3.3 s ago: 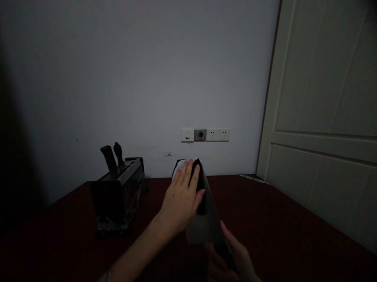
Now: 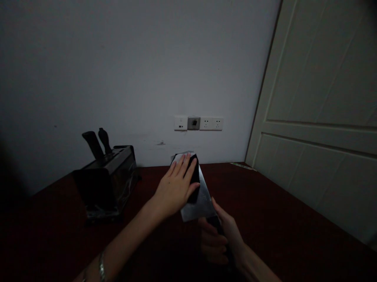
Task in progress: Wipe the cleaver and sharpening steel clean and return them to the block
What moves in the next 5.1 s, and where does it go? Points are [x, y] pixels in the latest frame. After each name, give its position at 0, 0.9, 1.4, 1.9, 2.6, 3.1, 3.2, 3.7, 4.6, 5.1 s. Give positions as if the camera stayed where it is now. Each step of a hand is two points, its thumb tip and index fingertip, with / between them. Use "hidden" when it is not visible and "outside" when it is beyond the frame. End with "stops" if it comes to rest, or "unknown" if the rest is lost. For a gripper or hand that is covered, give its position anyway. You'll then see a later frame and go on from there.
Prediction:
steel cleaver with black handle: [201, 202] [199, 202] [194, 205] [203, 199] [202, 201] [201, 201] [201, 202] [198, 207] [192, 202] [203, 191]
black and white cleaning cloth: [188, 175] [184, 172] [181, 170] [198, 184] [197, 186] [199, 186] [200, 186] [192, 180] [180, 172] [173, 167]
left hand: [198, 183]/[197, 161] [195, 180]/[194, 159] [190, 176]/[189, 156] [210, 199]/[209, 172] [209, 205]/[211, 175] [213, 208]/[212, 174] [213, 210]/[212, 175] [203, 191]/[203, 166] unknown
right hand: [209, 199]/[216, 233] [210, 200]/[215, 233] [206, 203]/[210, 236] [212, 197]/[216, 228] [211, 198]/[218, 230] [211, 197]/[219, 229] [211, 197]/[219, 229] [209, 198]/[215, 230] [208, 200]/[217, 239] [215, 192]/[221, 222]

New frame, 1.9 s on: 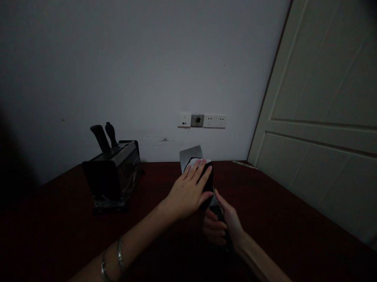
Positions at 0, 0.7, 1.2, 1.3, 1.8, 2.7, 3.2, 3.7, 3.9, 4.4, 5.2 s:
steel cleaver with black handle: [205, 193] [204, 194] [203, 195] [203, 195] [200, 200] [195, 195] [205, 185] [209, 190] [208, 188] stops
black and white cleaning cloth: [200, 179] [200, 180] [202, 180] [202, 180] [195, 174] [184, 166] [177, 161] [197, 186] [195, 187] [194, 183] [194, 180]
left hand: [212, 193]/[212, 167] [210, 198]/[213, 170] [215, 202]/[214, 169] [215, 203]/[215, 170] [205, 185]/[205, 161] unknown
right hand: [213, 191]/[217, 219] [213, 191]/[219, 221] [213, 191]/[220, 221] [213, 191]/[219, 221] [211, 192]/[216, 221] [210, 193]/[218, 229] [217, 187]/[222, 214] [216, 188]/[222, 215] [216, 188]/[221, 216] [216, 189]/[222, 218] [216, 189]/[224, 219]

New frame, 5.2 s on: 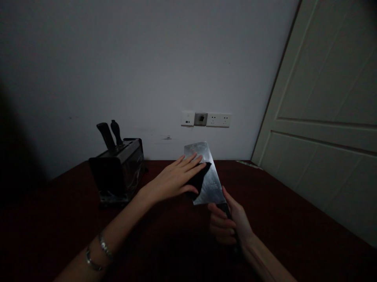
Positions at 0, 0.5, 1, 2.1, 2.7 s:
steel cleaver with black handle: [208, 187] [199, 193] [204, 191] [203, 187] [200, 167]
black and white cleaning cloth: [196, 178] [181, 162] [190, 169] [173, 193] [174, 200]
left hand: [197, 192]/[207, 164] [186, 172]/[190, 148] [194, 184]/[201, 156] [181, 185]/[180, 182] [185, 163]/[184, 178]
right hand: [219, 188]/[226, 217] [213, 192]/[224, 224] [216, 192]/[228, 223] [215, 188]/[222, 216] [208, 166]/[203, 186]

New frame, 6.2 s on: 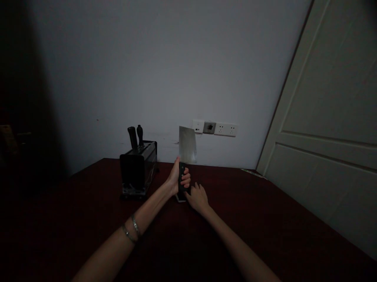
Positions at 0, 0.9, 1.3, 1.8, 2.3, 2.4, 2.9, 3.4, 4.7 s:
steel cleaver with black handle: [187, 154] [191, 161] [197, 164] [197, 164] [196, 160] [199, 160] [197, 160] [184, 170] [183, 184]
black and white cleaning cloth: [185, 195] [218, 149] [200, 139] [197, 149] [196, 152] [200, 137] [197, 150] [185, 167] [187, 158]
left hand: [178, 157]/[184, 172] [183, 165]/[184, 182] [188, 168]/[189, 186] [187, 167]/[191, 186] [186, 165]/[190, 185] [186, 164]/[190, 185] [186, 165]/[189, 187] [175, 177]/[179, 200] [173, 184]/[172, 208]
right hand: [184, 191]/[188, 189] [217, 146]/[218, 146] [205, 145]/[195, 139] [198, 160]/[192, 152] [198, 165]/[191, 157] [201, 151]/[194, 145] [199, 163]/[192, 155] [184, 182]/[180, 168] [183, 166]/[181, 157]

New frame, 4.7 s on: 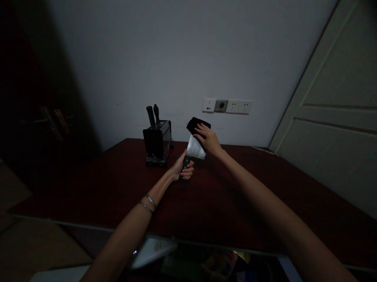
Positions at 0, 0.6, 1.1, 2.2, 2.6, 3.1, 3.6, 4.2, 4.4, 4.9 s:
black and white cleaning cloth: [198, 128] [201, 125] [194, 131] [191, 144] [210, 123] [195, 149] [193, 146] [191, 148] [196, 136] [196, 144]
left hand: [187, 150]/[187, 166] [190, 152]/[189, 167] [188, 152]/[189, 167] [189, 154]/[191, 170] [193, 155]/[194, 173] [187, 152]/[189, 167] [193, 155]/[191, 168] [192, 155]/[191, 167] stops
right hand: [194, 136]/[192, 129] [198, 132]/[195, 126] [194, 138]/[191, 133] [192, 151]/[188, 146] [208, 126]/[204, 122] [196, 158]/[190, 153] [197, 152]/[190, 148] [197, 155]/[187, 152] [199, 142]/[192, 138] [198, 150]/[191, 146]

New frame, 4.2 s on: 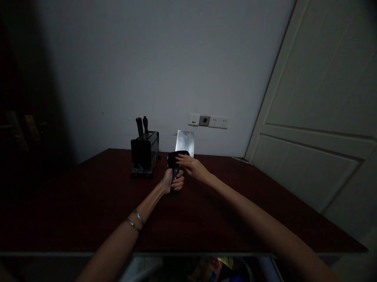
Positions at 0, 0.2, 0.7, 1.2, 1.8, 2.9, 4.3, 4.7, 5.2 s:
steel cleaver with black handle: [182, 156] [184, 160] [184, 160] [186, 161] [186, 162] [184, 160] [187, 162] [188, 161] [185, 160]
black and white cleaning cloth: [178, 159] [183, 148] [183, 155] [182, 156] [183, 143] [184, 159] [185, 155] [188, 149] [185, 149]
right hand: [183, 165]/[175, 163] [186, 153]/[179, 149] [185, 160]/[179, 157] [184, 162]/[179, 158] [184, 149]/[180, 147] [187, 163]/[181, 161] [190, 162]/[182, 158] [190, 156]/[185, 153] [180, 158]/[177, 150]

